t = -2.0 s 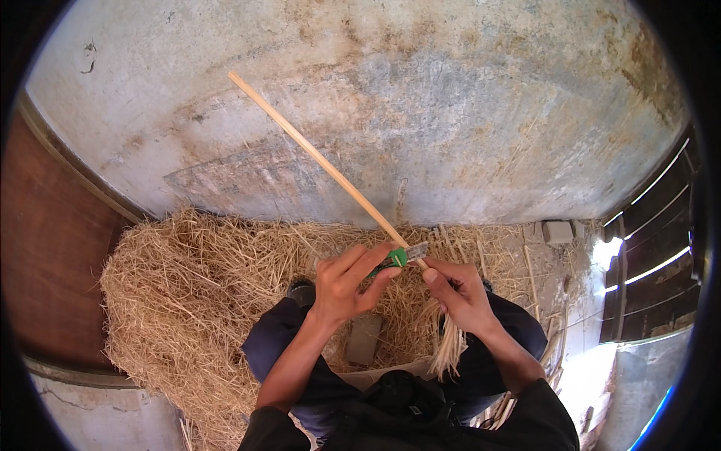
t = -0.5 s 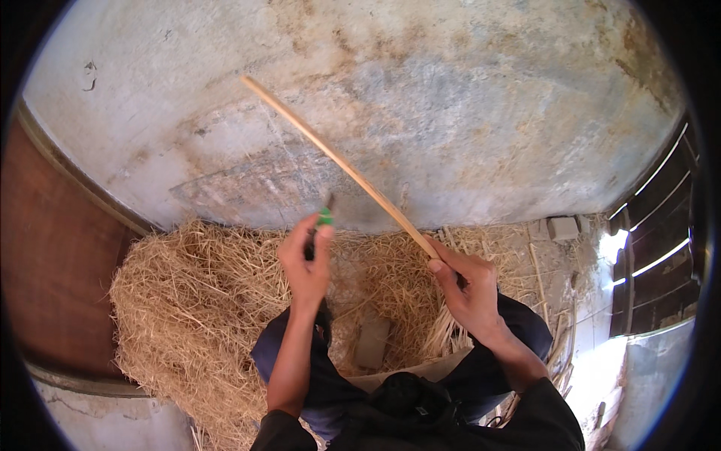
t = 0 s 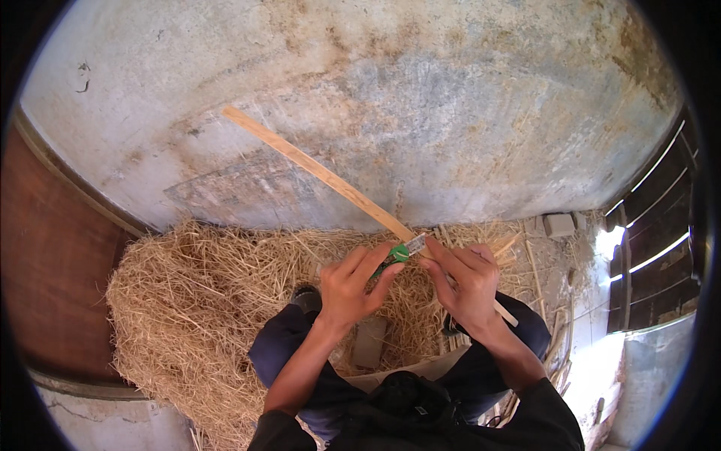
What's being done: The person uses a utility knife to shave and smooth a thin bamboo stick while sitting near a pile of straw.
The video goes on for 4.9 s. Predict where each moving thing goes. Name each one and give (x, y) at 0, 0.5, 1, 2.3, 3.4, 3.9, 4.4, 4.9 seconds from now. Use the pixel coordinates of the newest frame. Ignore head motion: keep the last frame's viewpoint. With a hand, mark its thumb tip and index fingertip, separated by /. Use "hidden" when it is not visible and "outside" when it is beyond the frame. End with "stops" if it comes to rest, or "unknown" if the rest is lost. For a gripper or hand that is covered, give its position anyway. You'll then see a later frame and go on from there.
bamboo stick with frayed end: (372, 209) (373, 210) (372, 211) (385, 227) (364, 188) (406, 184) (422, 204) (402, 200)
green utility knife: (395, 255) (393, 252) (384, 246) (183, 218) (350, 240) (368, 255) (386, 261) (491, 210)
left hand: (393, 264)/(389, 243) (393, 260)/(387, 239) (383, 255)/(376, 234) (189, 217)/(191, 216) (391, 247)/(389, 231) (389, 251)/(383, 239) (390, 270)/(388, 242) (388, 253)/(391, 236)
right hand: (426, 262)/(426, 236) (427, 263)/(430, 242) (427, 265)/(428, 244) (443, 280)/(442, 258) (400, 278)/(401, 268) (395, 277)/(401, 251) (373, 279)/(383, 268) (506, 194)/(482, 193)

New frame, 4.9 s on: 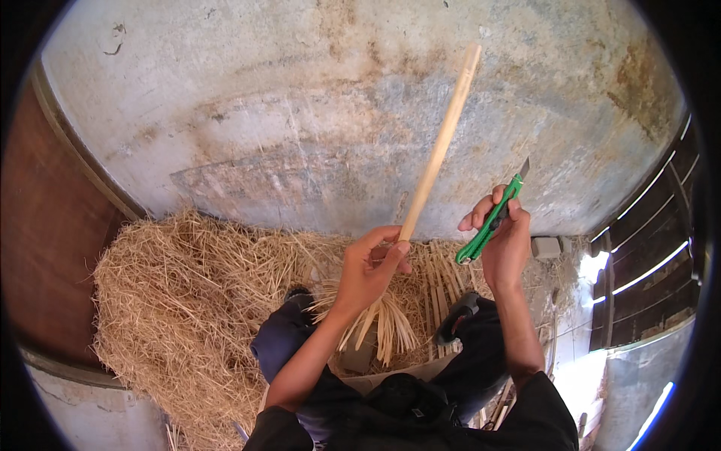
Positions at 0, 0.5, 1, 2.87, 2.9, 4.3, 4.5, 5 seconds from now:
bamboo stick with frayed end: (419, 201) (446, 215) (436, 210) (436, 203) (436, 203) (425, 207) (425, 207) (427, 213)
green utility knife: (498, 211) (480, 213) (464, 229) (434, 249) (434, 248) (429, 261) stops
left hand: (404, 247)/(406, 233) (416, 262)/(421, 244) (411, 263)/(423, 255) (410, 262)/(416, 264) (411, 261)/(416, 264) (407, 267)/(409, 274) stops
right hand: (511, 198)/(491, 197) (445, 215)/(446, 207) (456, 237)/(454, 225) (432, 258)/(441, 241) (432, 258)/(441, 240) (422, 272)/(430, 250) (422, 273)/(429, 251) (429, 263)/(438, 246)

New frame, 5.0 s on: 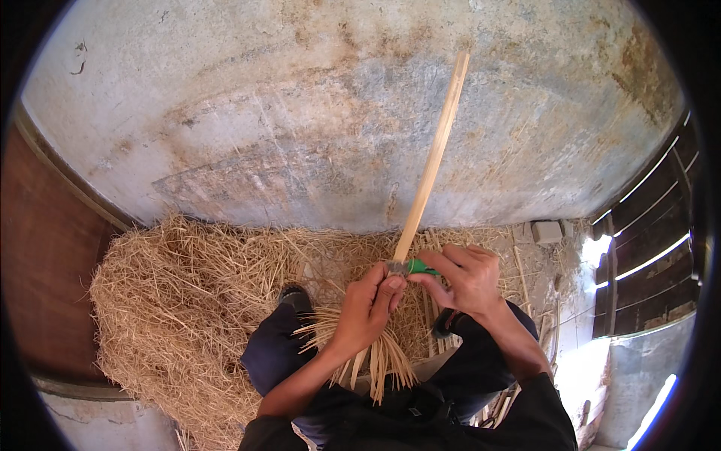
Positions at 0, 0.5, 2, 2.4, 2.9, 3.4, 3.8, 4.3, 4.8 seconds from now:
bamboo stick with frayed end: (416, 214) (435, 236) (434, 241) (432, 234) (423, 220) (422, 223) (423, 223) (425, 244) (431, 256)
green utility knife: (420, 267) (505, 197) (503, 196) (539, 184) (429, 260) (426, 262) (430, 257) (490, 202) (519, 164)
left hand: (396, 278)/(397, 287) (405, 295)/(408, 298) (398, 288)/(402, 278) (400, 288)/(406, 284) (402, 275)/(407, 279) (399, 274)/(400, 285) (399, 273)/(399, 286) (402, 290)/(402, 302) (406, 296)/(405, 304)
right hand: (419, 271)/(428, 253) (496, 202)/(497, 198) (495, 194)/(503, 186) (536, 185)/(536, 182) (422, 269)/(433, 253) (418, 269)/(431, 255) (422, 266)/(436, 250) (478, 198)/(488, 194) (508, 160)/(515, 158)

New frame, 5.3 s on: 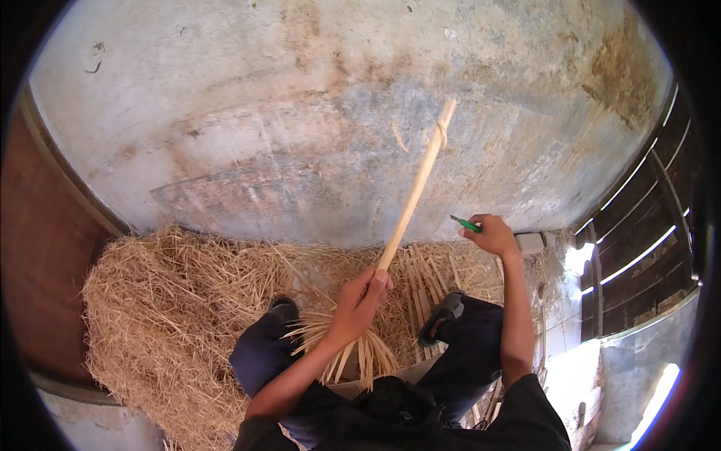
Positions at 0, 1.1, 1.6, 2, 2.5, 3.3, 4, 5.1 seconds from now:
bamboo stick with frayed end: (398, 235) (397, 230) (393, 221) (394, 225) (393, 224) (406, 254) (388, 227) (392, 230)
green utility knife: (470, 225) (433, 229) (400, 261) (399, 262) (398, 262) (488, 190) (393, 266) (406, 247)
left hand: (383, 275)/(387, 290) (395, 269)/(400, 275) (389, 270)/(387, 278) (384, 266)/(386, 275) (384, 266)/(384, 283) (393, 293)/(391, 302) (382, 273)/(383, 279) (378, 277)/(378, 284)
right hand: (467, 218)/(474, 216) (420, 236)/(426, 224) (396, 271)/(403, 253) (394, 272)/(403, 254) (395, 272)/(404, 253) (482, 190)/(486, 191) (391, 274)/(399, 259) (412, 241)/(420, 229)

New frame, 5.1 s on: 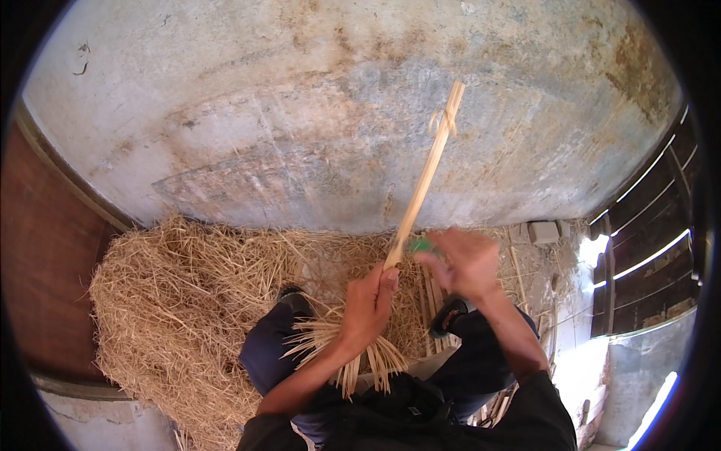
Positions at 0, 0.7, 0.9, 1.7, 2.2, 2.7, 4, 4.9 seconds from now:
bamboo stick with frayed end: (407, 225) (417, 236) (429, 244) (406, 231) (405, 230) (407, 229) (406, 238) (393, 200)
green utility knife: (421, 246) (464, 222) (469, 230) (411, 266) (407, 266) (410, 264) (443, 222) (502, 202)
left hand: (391, 277)/(391, 284) (400, 281)/(403, 296) (407, 284)/(409, 296) (395, 277)/(392, 286) (389, 272)/(392, 281) (389, 269)/(394, 281) (389, 274)/(391, 291) (376, 230)/(378, 241)
right hand: (429, 240)/(438, 227) (450, 224)/(455, 209) (436, 232)/(433, 223) (408, 275)/(411, 253) (403, 276)/(408, 253) (409, 272)/(414, 250) (432, 231)/(443, 208) (482, 198)/(478, 190)

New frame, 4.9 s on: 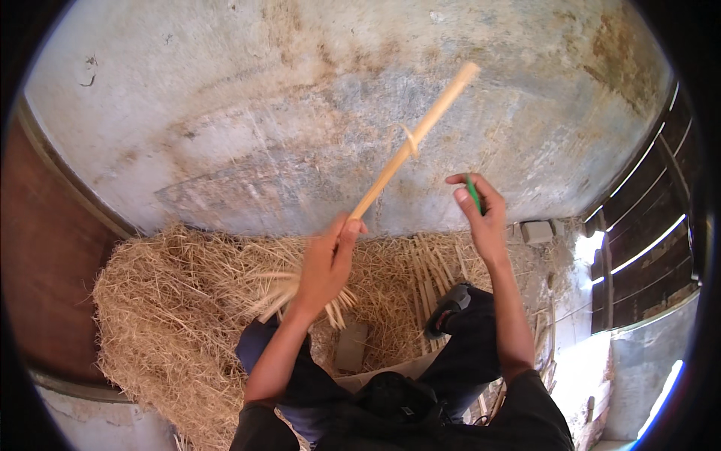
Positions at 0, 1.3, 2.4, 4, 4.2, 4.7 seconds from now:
bamboo stick with frayed end: (370, 197) (384, 318) (388, 310) (373, 321) (369, 330) (362, 340)
green utility knife: (473, 194) (467, 274) (397, 324) (394, 322) (425, 288) (459, 248)
left hand: (354, 225)/(358, 236) (354, 348)/(358, 351) (371, 339)/(368, 329) (359, 345)/(365, 341) (356, 349)/(364, 347) (349, 359)/(356, 357)
right hand: (452, 191)/(450, 184) (436, 266)/(424, 260) (383, 335)/(395, 312) (388, 324)/(402, 305) (408, 295)/(424, 279) (446, 249)/(455, 240)

